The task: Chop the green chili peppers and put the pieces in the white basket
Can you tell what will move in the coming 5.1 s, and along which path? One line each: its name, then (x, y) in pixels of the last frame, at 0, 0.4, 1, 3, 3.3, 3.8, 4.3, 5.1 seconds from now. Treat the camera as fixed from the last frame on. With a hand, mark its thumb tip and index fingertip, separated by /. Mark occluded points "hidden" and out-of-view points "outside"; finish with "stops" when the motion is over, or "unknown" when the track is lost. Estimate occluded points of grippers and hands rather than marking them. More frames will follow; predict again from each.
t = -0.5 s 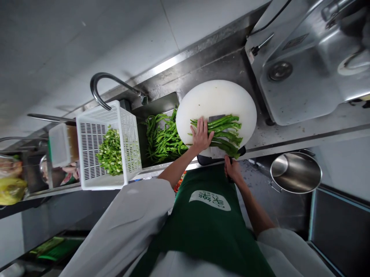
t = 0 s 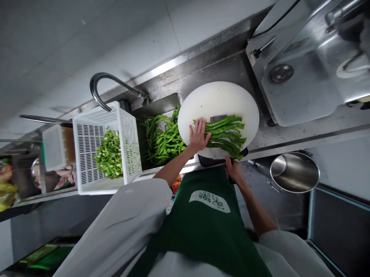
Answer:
steel cleaver with black handle: (220, 126) (217, 127) (216, 125) hidden (206, 120) (211, 118) (219, 126) (277, 124)
left hand: (210, 133)/(205, 121) (211, 133)/(206, 120) (207, 137)/(203, 123) (204, 134)/(200, 122) (203, 134)/(200, 121) (206, 136)/(203, 122) (210, 141)/(211, 128) (228, 137)/(227, 114)
right hand: (226, 157)/(228, 167) (222, 155)/(223, 161) (220, 155)/(222, 159) unknown

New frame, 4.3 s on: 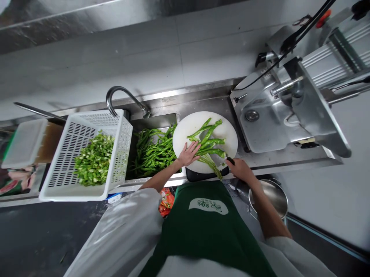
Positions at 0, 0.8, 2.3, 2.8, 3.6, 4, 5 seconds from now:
steel cleaver with black handle: (207, 144) (249, 149) (222, 133) (216, 135) (216, 138) (213, 132) (205, 136)
bunch of green chili peppers: (208, 146) (209, 149) hidden (204, 146) stops
left hand: (199, 157)/(201, 145) (214, 154)/(214, 136) unknown
right hand: (226, 161)/(229, 167) (256, 172)/(259, 178) (234, 155)/(238, 157) (228, 155)/(229, 155) (228, 158)/(229, 158) (223, 149)/(225, 151) (217, 152)/(219, 153)

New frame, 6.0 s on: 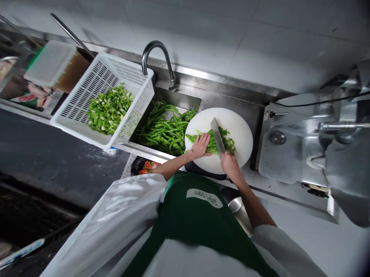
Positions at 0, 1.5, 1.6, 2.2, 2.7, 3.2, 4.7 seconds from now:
steel cleaver with black handle: (217, 136) (208, 132) (210, 134) (205, 134) (199, 133) (196, 137) (192, 137)
bunch of green chili peppers: (215, 142) (213, 140) (213, 141) (211, 141) (209, 141) (208, 141) (206, 142)
left hand: (212, 154)/(209, 136) (205, 153)/(202, 134) (205, 154)/(200, 133) (202, 153)/(197, 134) (199, 151)/(196, 138) (196, 148)/(192, 137) (184, 142)/(187, 141)
right hand: (222, 156)/(223, 158) (214, 151)/(216, 153) (215, 152)/(216, 154) (211, 153)/(212, 154) (205, 153)/(207, 154) (203, 156)/(204, 157) (198, 155)/(200, 156)

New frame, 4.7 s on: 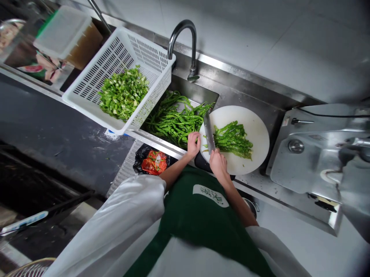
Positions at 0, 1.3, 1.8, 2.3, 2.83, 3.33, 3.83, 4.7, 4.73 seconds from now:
steel cleaver with black handle: (209, 132) (212, 131) (252, 141) (266, 169) (251, 150) (257, 154) (242, 138) (196, 106) (206, 114)
bunch of green chili peppers: (232, 139) (232, 139) (232, 139) (240, 142) (251, 140) (258, 145) (243, 131) (100, 83) (100, 83)
left hand: (200, 137)/(202, 136) (199, 139)/(197, 141) (146, 158)/(139, 156) (224, 149)/(222, 132) (250, 157)/(248, 141) (258, 159)/(258, 151) (245, 143)/(246, 132) (111, 93)/(118, 91) (119, 96)/(127, 96)
right hand: (213, 152)/(214, 154) (215, 148)/(216, 150) (247, 159)/(250, 166) (258, 183)/(262, 189) (243, 166)/(243, 170) (245, 170)/(243, 172) (225, 158)/(226, 163) (187, 130)/(195, 136) (196, 134)/(203, 141)

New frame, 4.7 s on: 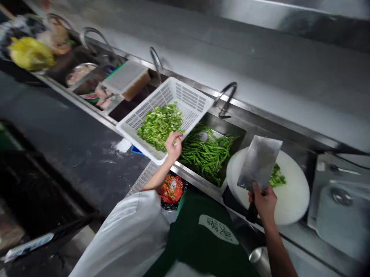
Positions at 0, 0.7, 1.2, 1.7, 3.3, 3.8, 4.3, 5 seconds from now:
steel cleaver with black handle: (260, 163) (301, 224) (292, 192) (272, 177) (278, 194) (281, 193) (275, 191) (313, 211)
small pile of green chili pieces: (276, 177) (282, 185) (284, 185) (276, 172) hidden hidden hidden hidden
handful of whole green chili peppers: hidden hidden hidden hidden (221, 149) (220, 150) (239, 158) (293, 181)
left hand: (177, 134)/(182, 133) (283, 191)/(288, 180) (286, 202)/(293, 185) (285, 187)/(286, 171) (217, 162)/(222, 149) (216, 159)/(220, 150) unknown
right hand: (249, 182)/(253, 188) (290, 234)/(290, 242) (284, 204)/(286, 208) (266, 190)/(265, 192) (271, 206)/(276, 215) (271, 205)/(279, 217) (269, 201)/(275, 209) (310, 229)/(311, 230)

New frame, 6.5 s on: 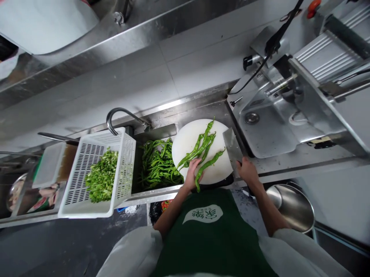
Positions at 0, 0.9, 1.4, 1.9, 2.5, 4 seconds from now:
steel cleaver with black handle: (232, 148) (234, 148) (234, 147) (235, 147) (234, 147) (230, 139)
handful of whole green chili peppers: (200, 148) (200, 148) (200, 148) (208, 141) (207, 140) (202, 148)
left hand: (203, 172)/(202, 160) (186, 160)/(191, 152) (181, 152)/(179, 150) (203, 147)/(201, 138) (207, 135)/(205, 137) (205, 162)/(204, 148)
right hand: (238, 162)/(241, 162) (238, 163)/(242, 162) (238, 163)/(242, 162) (238, 163)/(242, 162) (238, 163)/(242, 162) (239, 154)/(241, 153)

